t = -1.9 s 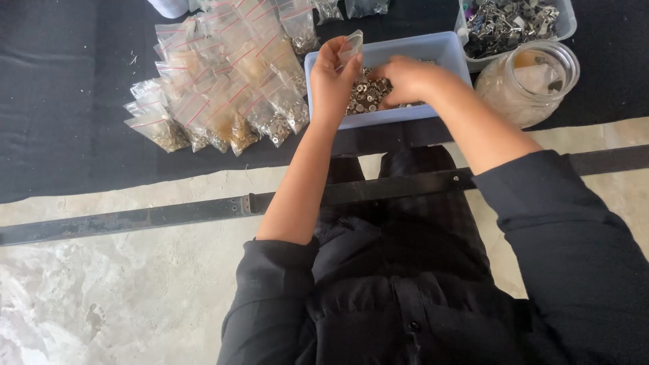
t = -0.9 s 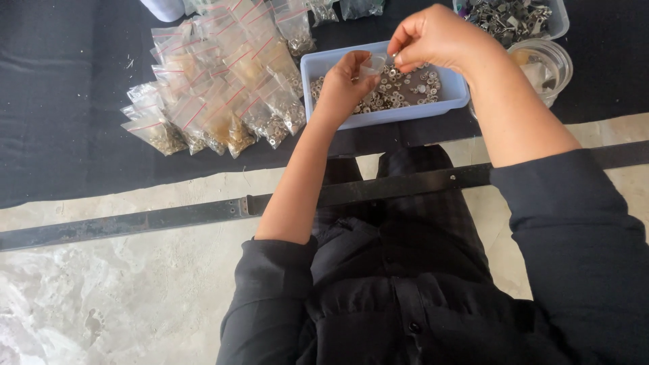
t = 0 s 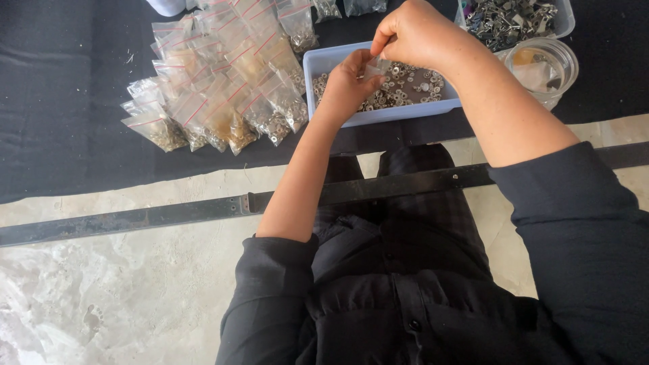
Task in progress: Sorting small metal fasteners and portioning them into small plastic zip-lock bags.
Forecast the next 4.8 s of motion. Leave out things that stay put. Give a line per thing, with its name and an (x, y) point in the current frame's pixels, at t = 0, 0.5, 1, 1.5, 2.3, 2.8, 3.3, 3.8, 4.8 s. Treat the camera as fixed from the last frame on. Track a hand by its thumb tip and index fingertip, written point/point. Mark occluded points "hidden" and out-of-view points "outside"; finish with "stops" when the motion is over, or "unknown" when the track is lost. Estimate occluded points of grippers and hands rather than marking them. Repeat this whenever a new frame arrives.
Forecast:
small clear zip-lock bag: (374, 69) (375, 68) (387, 59) (381, 56) (386, 78) (300, 9) (300, 21) stops
small clear zip-lock bag: hidden hidden hidden hidden hidden hidden hidden (534, 71) (517, 71)
bunch of small metal fasteners: (380, 58) (382, 67) (383, 77) (384, 75) (383, 91) (307, 26) hidden hidden hidden
left hand: (383, 78)/(378, 59) (384, 78)/(380, 54) (392, 87)/(397, 82) (393, 90)/(396, 86) (397, 68)/(405, 65) (297, 3)/outside (289, 20)/(284, 1) (352, 122)/(324, 81) (428, 173)/(431, 129)
right hand: (383, 54)/(374, 55) (396, 64)/(388, 68) (393, 44)/(397, 47) (384, 39)/(389, 5) (386, 105)/(395, 99) (420, 115)/(418, 108) (428, 139)/(426, 133) (560, 60)/(543, 56) (561, 67)/(559, 71)

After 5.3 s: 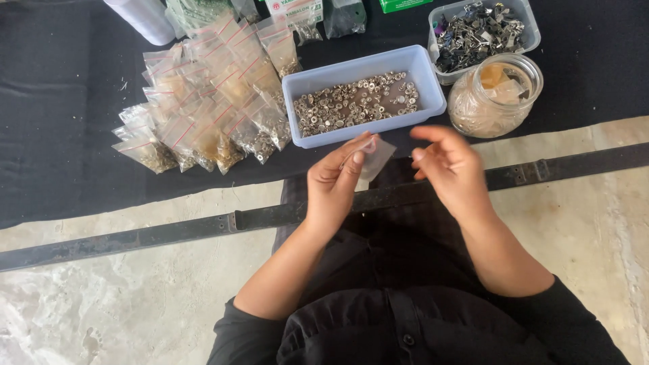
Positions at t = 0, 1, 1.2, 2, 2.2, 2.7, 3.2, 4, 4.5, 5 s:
small clear zip-lock bag: (373, 158) (379, 199) (383, 195) (373, 232) (368, 229) (351, 216) (301, 193) (280, 115) (329, 85) (333, 90)
bunch of small metal fasteners: hidden hidden hidden hidden hidden hidden hidden hidden (354, 105) (368, 89)
left hand: (365, 153)/(374, 141) (382, 199)/(392, 187) (389, 203)/(396, 202) (381, 253)/(404, 220) (374, 252)/(397, 221) (350, 234)/(365, 202) (303, 217)/(315, 174) (290, 132)/(286, 95) (342, 98)/(329, 69) (344, 102)/(334, 76)
right hand: (416, 151)/(417, 133) (391, 204)/(383, 200) (393, 200)/(383, 196) (379, 246)/(408, 255) (367, 259)/(383, 252) (314, 119)/(306, 114) (320, 131)/(318, 127) (351, 104)/(352, 93) (363, 120)/(358, 116) (368, 83)/(362, 78)

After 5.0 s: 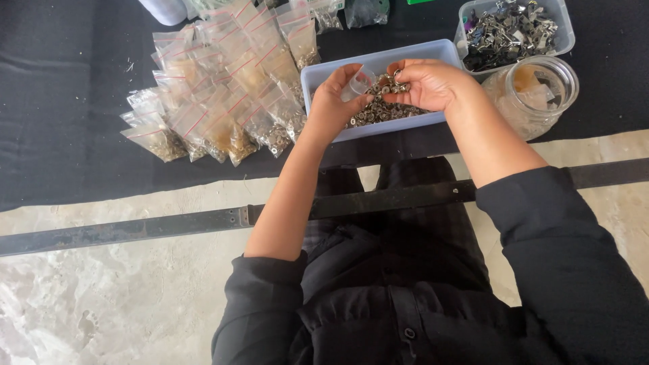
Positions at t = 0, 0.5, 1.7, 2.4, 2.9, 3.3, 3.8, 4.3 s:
bunch of small metal fasteners: (393, 84) (395, 69) (381, 60) (380, 57) (378, 60) (377, 58) hidden hidden
right hand: (394, 77)/(388, 72) (395, 74)/(385, 63) (378, 73)/(365, 67) (378, 74)/(363, 67) (375, 73)/(361, 70) (372, 75)/(360, 70) (371, 66)/(353, 72) (323, 210)/(305, 241)

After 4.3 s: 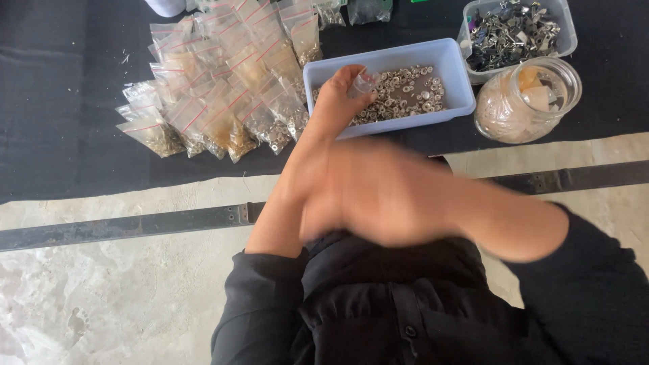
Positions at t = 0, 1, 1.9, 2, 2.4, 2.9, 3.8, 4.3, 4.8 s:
bunch of small metal fasteners: hidden (372, 99) (390, 88) (395, 89) (395, 68) (376, 61) (371, 63) (377, 79) (383, 98)
left hand: (374, 96)/(364, 70) (365, 86)/(355, 63) (368, 88)/(357, 65) (369, 88)/(359, 65) (372, 94)/(366, 70) stops
right hand: (327, 203)/(308, 235) (373, 118)/(368, 99) (389, 96)/(386, 88) (392, 89)/(390, 80) (394, 68)/(398, 59) (375, 64)/(375, 56) (378, 67)/(370, 57) (372, 63)/(363, 63) (398, 70)/(367, 71)

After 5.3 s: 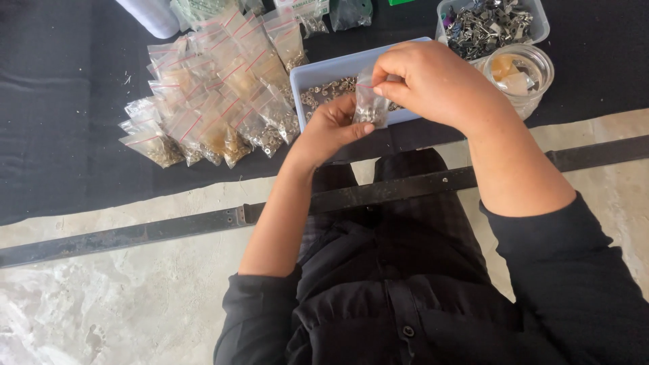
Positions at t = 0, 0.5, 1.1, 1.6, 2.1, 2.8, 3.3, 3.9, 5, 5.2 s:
small clear zip-lock bag: (371, 101) (380, 118) (387, 156) (329, 132) (281, 115) (274, 108) stops
small clear zip-lock bag: hidden hidden hidden hidden hidden hidden hidden hidden (423, 127) (396, 142)
bunch of small metal fasteners: (369, 116) (382, 136) (388, 161) (332, 141) hidden hidden hidden hidden hidden hidden
bunch of small metal fasteners: (369, 116) (382, 136) (388, 161) (332, 141) hidden hidden hidden hidden hidden hidden
left hand: (373, 127)/(379, 106) (384, 144)/(390, 117) (397, 168)/(398, 156) (338, 129)/(341, 127) (279, 119)/(277, 123) (325, 173)/(312, 141) (308, 156)/(297, 129) (312, 175)/(303, 146) (415, 162)/(403, 111) (388, 141)/(399, 126)
right hand: (382, 87)/(383, 92) (387, 108)/(388, 103) (395, 148)/(402, 146) (414, 174)/(407, 161) (428, 184)/(422, 174) (428, 189)/(419, 181) (454, 176)/(447, 167) (515, 77)/(498, 81) (443, 127)/(444, 122) (431, 152)/(428, 121)

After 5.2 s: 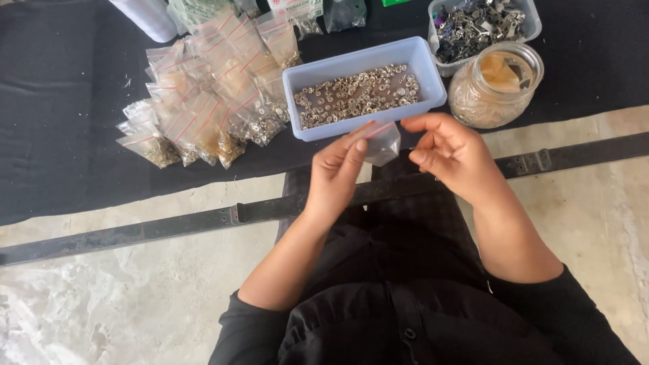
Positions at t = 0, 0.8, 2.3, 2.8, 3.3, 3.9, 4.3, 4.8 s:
small clear zip-lock bag: (376, 143) (361, 144) (371, 212) (356, 195) (344, 199) stops
left hand: (368, 142)/(379, 127) (367, 147)/(368, 142) (382, 230)/(392, 200) (359, 207)/(370, 182) (339, 208)/(357, 186) (340, 206)/(358, 183) (344, 207)/(358, 181) (338, 204)/(358, 184)
right hand: (412, 153)/(410, 123) (406, 148)/(407, 132) (381, 210)/(383, 224) (379, 179)/(359, 172) (395, 83)/(389, 82) (353, 104)/(351, 101) (317, 129)/(308, 124) (348, 106)/(352, 99)

